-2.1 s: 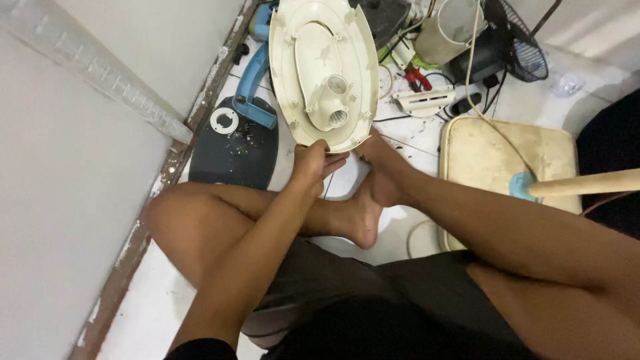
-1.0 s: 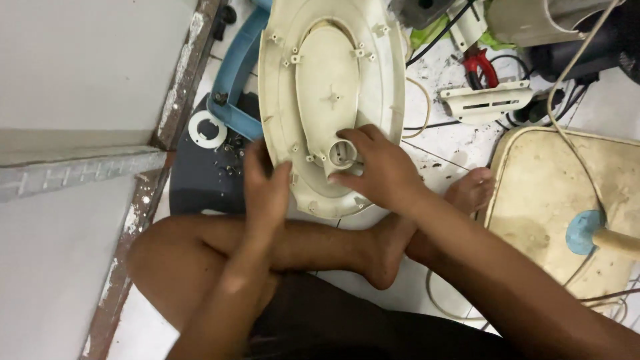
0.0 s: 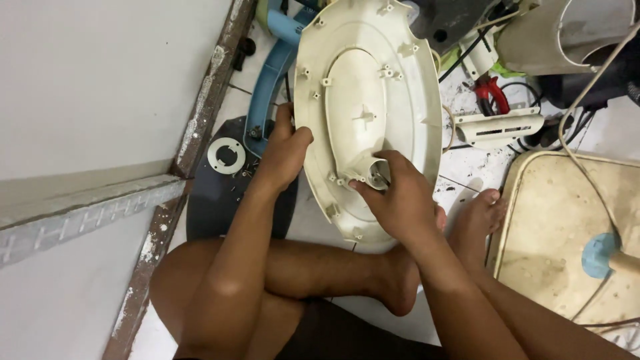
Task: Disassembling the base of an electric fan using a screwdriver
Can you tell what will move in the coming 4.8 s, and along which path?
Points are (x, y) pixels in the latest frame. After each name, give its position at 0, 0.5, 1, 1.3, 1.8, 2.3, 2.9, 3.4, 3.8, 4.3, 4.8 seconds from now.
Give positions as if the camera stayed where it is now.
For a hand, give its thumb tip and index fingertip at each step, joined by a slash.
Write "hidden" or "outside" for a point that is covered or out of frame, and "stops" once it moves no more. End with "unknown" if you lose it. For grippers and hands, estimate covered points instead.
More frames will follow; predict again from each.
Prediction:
cream oval plastic fan base: (367, 115) (372, 120) (386, 134) (382, 128) (386, 147) (393, 149) (386, 155) (377, 155) stops
black-handled screwdriver: (383, 180) (391, 184) hidden hidden hidden hidden hidden (399, 209) (394, 216) (404, 218) (441, 206)
left hand: (311, 134)/(307, 106) (303, 128)/(306, 103) (338, 135)/(329, 110) (358, 176)/(326, 129) (332, 154)/(339, 140) (348, 171)/(351, 160) (345, 158)/(340, 138) (339, 173)/(339, 158) (337, 190)/(337, 168) (339, 178)/(328, 155) (329, 185)/(324, 162)
right hand: (355, 187)/(376, 157) (361, 190)/(384, 159) (379, 207)/(399, 177) (371, 209)/(396, 175) (383, 218)/(402, 183) (385, 211)/(406, 179) (380, 213)/(391, 177) (386, 217)/(388, 182) (385, 219)/(391, 187) (379, 224)/(392, 187) (405, 220)/(440, 187)

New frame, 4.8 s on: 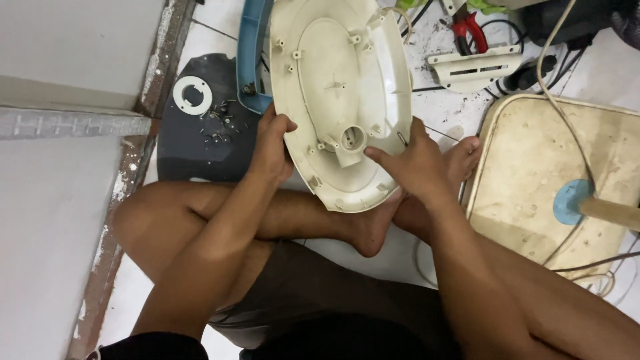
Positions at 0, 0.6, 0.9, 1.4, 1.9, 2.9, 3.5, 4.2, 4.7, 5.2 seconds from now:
cream oval plastic fan base: (341, 92) (354, 87) (359, 85) (360, 74) (366, 68) (358, 74) (363, 85) stops
black-handled screwdriver: (403, 140) (419, 122) (417, 123) (297, 120) (204, 109) (183, 99) (421, 132) (392, 129) (382, 127) (383, 129)
left hand: (295, 124)/(292, 102) (312, 126)/(309, 99) (323, 116)/(311, 98) (315, 121)/(314, 103) (321, 140)/(322, 128) (337, 241)/(336, 231) (333, 126)/(310, 104) (334, 127)/(316, 103) stops
right hand: (365, 153)/(405, 123) (373, 134)/(436, 110) (376, 133)/(436, 101) (274, 117)/(272, 100) (214, 107)/(216, 108) (164, 101)/(167, 106) (407, 124)/(401, 119) (378, 130)/(379, 123) (376, 129)/(376, 126) (381, 131)/(384, 130)

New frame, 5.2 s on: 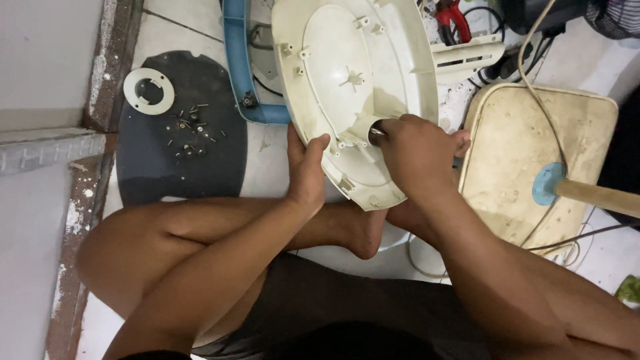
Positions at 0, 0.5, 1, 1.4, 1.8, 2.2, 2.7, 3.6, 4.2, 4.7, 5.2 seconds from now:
cream oval plastic fan base: (355, 85) (355, 85) (354, 85) (355, 85) (356, 86) (355, 85) (353, 85) (368, 101) stops
black-handled screwdriver: (381, 133) (419, 146) (422, 133) (422, 138) (421, 141) (419, 133) (419, 134) (419, 134) (418, 144) stops
left hand: (326, 136)/(304, 110) (325, 135)/(302, 108) (325, 136)/(305, 108) (323, 136)/(307, 112) (322, 136)/(306, 111) (322, 136)/(307, 111) (322, 136)/(305, 110) (322, 133)/(284, 94) (327, 139)/(298, 101) (324, 137)/(295, 99) (322, 133)/(292, 96)
right hand: (379, 136)/(382, 134) (385, 147)/(388, 145) (391, 141)/(388, 143) (391, 145)/(391, 139) (398, 140)/(394, 140) (393, 139)/(392, 145) (387, 138)/(391, 140) (397, 135)/(395, 142) (377, 145)/(382, 136) (389, 141)/(386, 140) (386, 144)/(393, 148)

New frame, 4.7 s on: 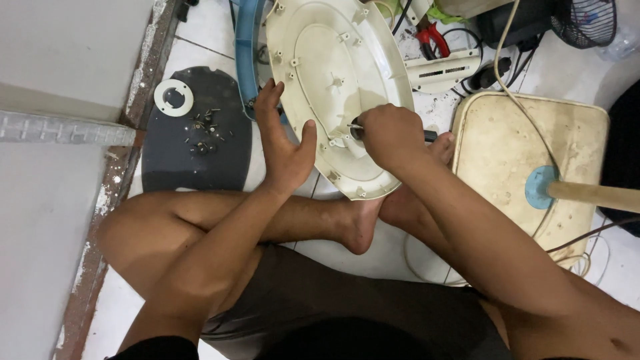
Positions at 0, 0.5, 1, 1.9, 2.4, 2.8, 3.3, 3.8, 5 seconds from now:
cream oval plastic fan base: (340, 87) (339, 87) (338, 88) (335, 90) (333, 89) (331, 89) (329, 91) (327, 91) (334, 89)
black-handled screwdriver: (396, 131) (398, 131) (397, 132) (382, 125) (371, 125) (368, 124) (365, 129) (367, 121) (375, 111)
left hand: (307, 121)/(279, 83) (305, 116)/(276, 81) (303, 115)/(275, 79) (297, 111)/(274, 79) (297, 111)/(275, 78) (297, 109)/(274, 77) (297, 109)/(272, 77) (297, 108)/(271, 75) (304, 114)/(281, 78)
right hand: (370, 132)/(370, 133) (368, 134)/(374, 138) (371, 130)/(371, 136) (384, 130)/(375, 124) (412, 134)/(387, 130) (398, 125)/(382, 130) (391, 131)/(388, 134) (387, 118)/(382, 121) (369, 117)/(364, 95)

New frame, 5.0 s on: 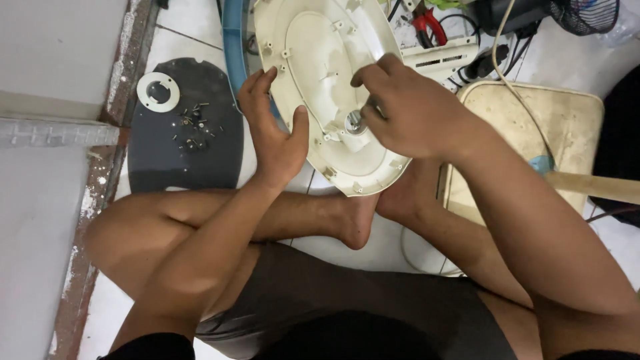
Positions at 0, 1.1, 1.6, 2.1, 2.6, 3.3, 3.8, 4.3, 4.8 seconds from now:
black-handled screwdriver: (374, 105) (389, 113) (382, 107) (370, 103) (372, 109) (375, 110) (372, 107) (375, 117) (366, 114)
left hand: (299, 109)/(273, 72) (381, 126)/(386, 91) (373, 116)/(384, 104) (367, 119)/(381, 86) (373, 122)/(381, 65) (365, 122)/(380, 84) (367, 122)/(373, 100) (372, 125)/(376, 110) (368, 128)/(364, 112)
right hand: (368, 112)/(362, 88) (374, 120)/(391, 107) (364, 115)/(377, 98) (373, 108)/(373, 92) (376, 107)/(362, 101) (379, 116)/(390, 106) (375, 106)/(373, 91) (374, 105)/(383, 107) (362, 113)/(382, 99)

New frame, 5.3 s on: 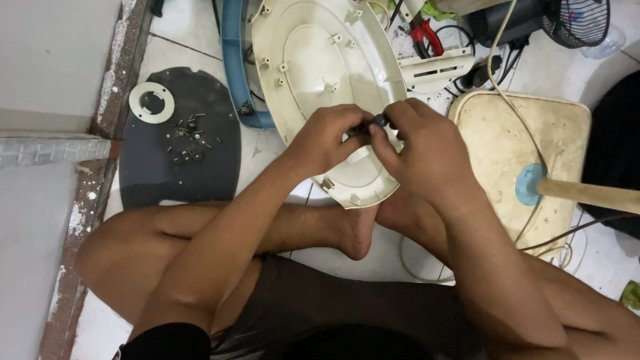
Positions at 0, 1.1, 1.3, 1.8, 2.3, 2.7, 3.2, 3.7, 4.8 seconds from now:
left hand: (369, 139)/(375, 126) (374, 141)/(375, 118) (373, 138)/(374, 126) (375, 144)/(366, 126) (385, 151)/(379, 109) (368, 134)/(377, 106) (373, 144)/(375, 114) (373, 136)/(372, 124) (356, 128)/(367, 120)
right hand: (375, 129)/(385, 121) (362, 125)/(381, 115) (368, 122)/(402, 124) (366, 116)/(367, 110) (365, 125)/(394, 120) (378, 120)/(376, 110) (374, 122)/(366, 113) (381, 127)/(369, 114) (368, 132)/(367, 113)

